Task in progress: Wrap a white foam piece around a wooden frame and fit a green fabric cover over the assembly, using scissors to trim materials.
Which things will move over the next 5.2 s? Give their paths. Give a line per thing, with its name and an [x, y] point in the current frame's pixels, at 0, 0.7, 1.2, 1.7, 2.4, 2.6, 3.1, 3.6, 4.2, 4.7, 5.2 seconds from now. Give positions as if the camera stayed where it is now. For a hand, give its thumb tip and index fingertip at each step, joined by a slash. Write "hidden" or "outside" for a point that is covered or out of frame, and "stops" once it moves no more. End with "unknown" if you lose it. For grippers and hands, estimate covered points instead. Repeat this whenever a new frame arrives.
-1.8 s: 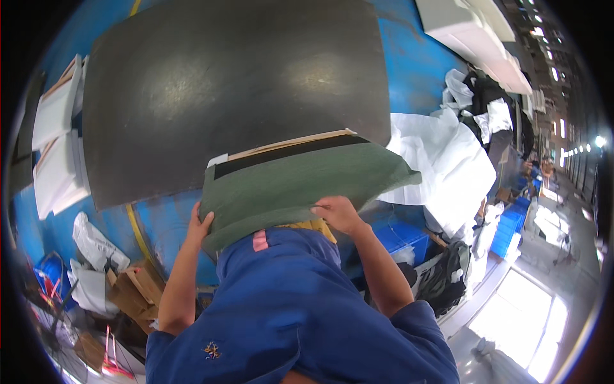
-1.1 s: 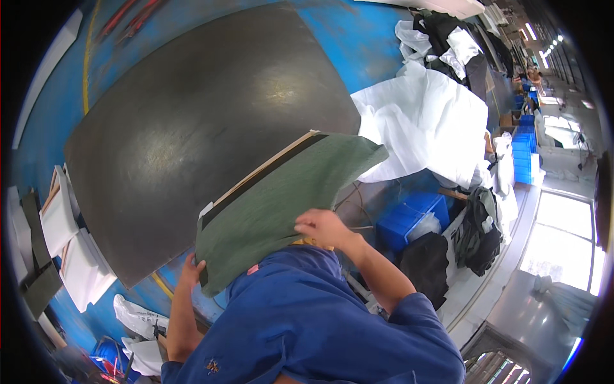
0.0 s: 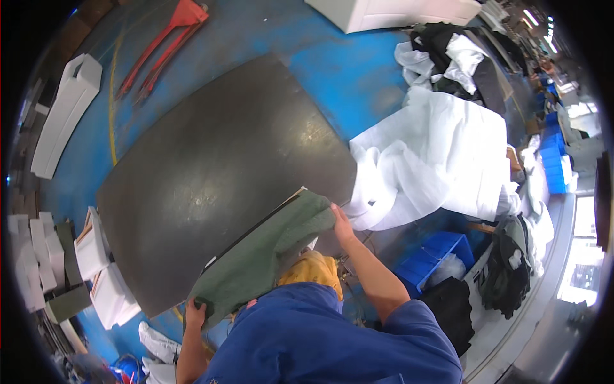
green fabric-covered foam and wood frame: [264, 252] [241, 207] [247, 240] [247, 240] [247, 240] [247, 240] [247, 240] [232, 250] [246, 268] [260, 275] [275, 268]
black scissors: hidden hidden [397, 366] [397, 366] [397, 366] [397, 363] [386, 368] [323, 363] [196, 327] [160, 304] [174, 322]
left hand: [206, 304]/[195, 297] [186, 259]/[183, 250] [201, 242]/[205, 236] [250, 315]/[248, 311] [272, 356]/[264, 353] [285, 365]/[277, 363] [260, 359]/[257, 357] [172, 309]/[160, 305] [203, 326]/[200, 324] [219, 332]/[222, 333] [221, 312]/[217, 310]
right hand: [333, 206]/[331, 204] [292, 336]/[289, 335] [283, 364]/[280, 363] [293, 365]/[289, 362] [401, 350]/[394, 351] [401, 351]/[396, 353] [386, 353]/[383, 357] [338, 346]/[339, 337] [241, 303]/[233, 289] [200, 293]/[199, 283] [206, 314]/[217, 321]

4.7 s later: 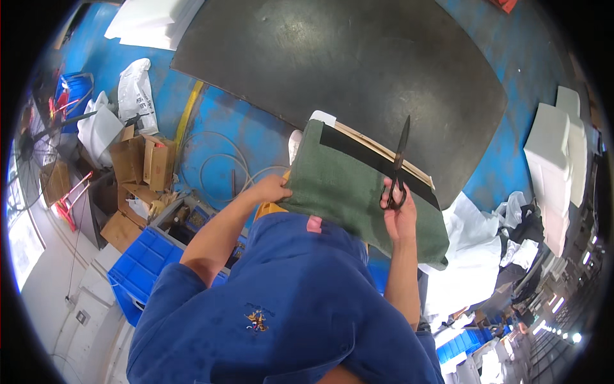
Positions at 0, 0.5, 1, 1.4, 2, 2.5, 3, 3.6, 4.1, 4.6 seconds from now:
black scissors: [397, 171] [330, 171] [319, 165] [316, 162] [307, 167] [306, 170] [306, 161] [307, 157] [308, 156] [306, 149]
left hand: [292, 194]/[285, 193] [311, 177]/[294, 162] [308, 176]/[292, 164] [308, 175]/[293, 160] [308, 174]/[294, 165] [306, 175]/[293, 162] [306, 176]/[293, 163] [306, 171]/[304, 157] [310, 162]/[305, 148] [308, 164]/[303, 151]
right hand: [398, 191]/[397, 177] [343, 190]/[333, 201] [334, 168]/[324, 196] [329, 163]/[322, 192] [315, 172]/[314, 195] [309, 175]/[310, 193] [309, 166]/[307, 184] [308, 166]/[308, 183] [317, 167]/[315, 187] [313, 157]/[310, 177]

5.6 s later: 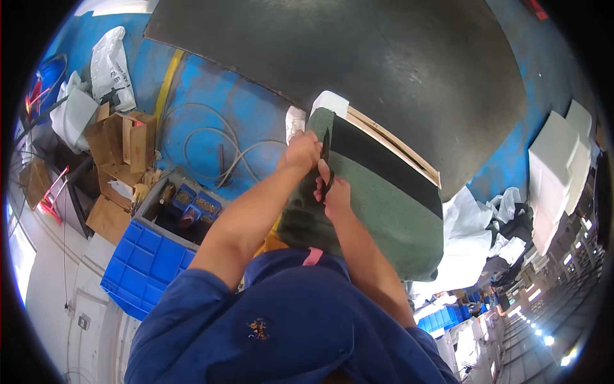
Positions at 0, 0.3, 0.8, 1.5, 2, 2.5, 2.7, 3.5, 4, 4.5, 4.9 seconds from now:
green fabric-covered foam and wood frame: [370, 192] [369, 193] [367, 192] [367, 190] [356, 193] [373, 191] [372, 192] [375, 196] [374, 201] stops
black scissors: [325, 160] [324, 149] [328, 138] [329, 133] [362, 136] [353, 208] [345, 221] [335, 243] [322, 230] [324, 219] [324, 215]
left hand: [319, 145]/[313, 141] [314, 148]/[311, 143] [311, 148]/[309, 143] [315, 144]/[310, 142] [300, 170]/[298, 156] [323, 171]/[305, 153] [320, 173]/[302, 153] [315, 182]/[301, 164] [318, 180]/[299, 163] [315, 180]/[298, 158] [313, 181]/[298, 158]
right hand: [324, 161]/[320, 179] [323, 148]/[318, 167] [324, 138]/[322, 159] [327, 135]/[324, 154] [362, 141]/[359, 158] [377, 196]/[358, 221] [368, 202]/[351, 231] [348, 220]/[338, 245] [330, 216]/[322, 235] [330, 203]/[321, 221] [328, 196]/[322, 215]

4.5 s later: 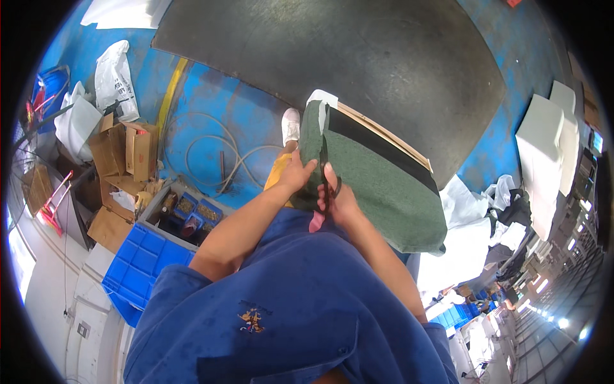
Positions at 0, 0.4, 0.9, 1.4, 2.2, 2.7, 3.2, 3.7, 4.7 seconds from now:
green fabric-covered foam and wood frame: [370, 175] [371, 175] [372, 174] [407, 160] [360, 132] [347, 119] [345, 120] [355, 127] [360, 136]
black scissors: [325, 170] [325, 169] [344, 169] [390, 139] [258, 38] [248, 60] [244, 63] [253, 63] [253, 63]
left hand: [313, 162]/[297, 145] [312, 164]/[297, 145] [316, 161]/[300, 144] [342, 120]/[329, 101] [257, 48]/[267, 54] [263, 79]/[253, 75] [263, 78]/[247, 74] [313, 108]/[318, 115] [305, 109]/[312, 118]
right hand: [329, 169]/[322, 191] [326, 165]/[323, 186] [342, 172]/[340, 188] [366, 154]/[365, 158] [345, 70]/[344, 67] [331, 84]/[334, 92] [328, 92]/[330, 94] [330, 94]/[340, 95] [325, 91]/[333, 95]

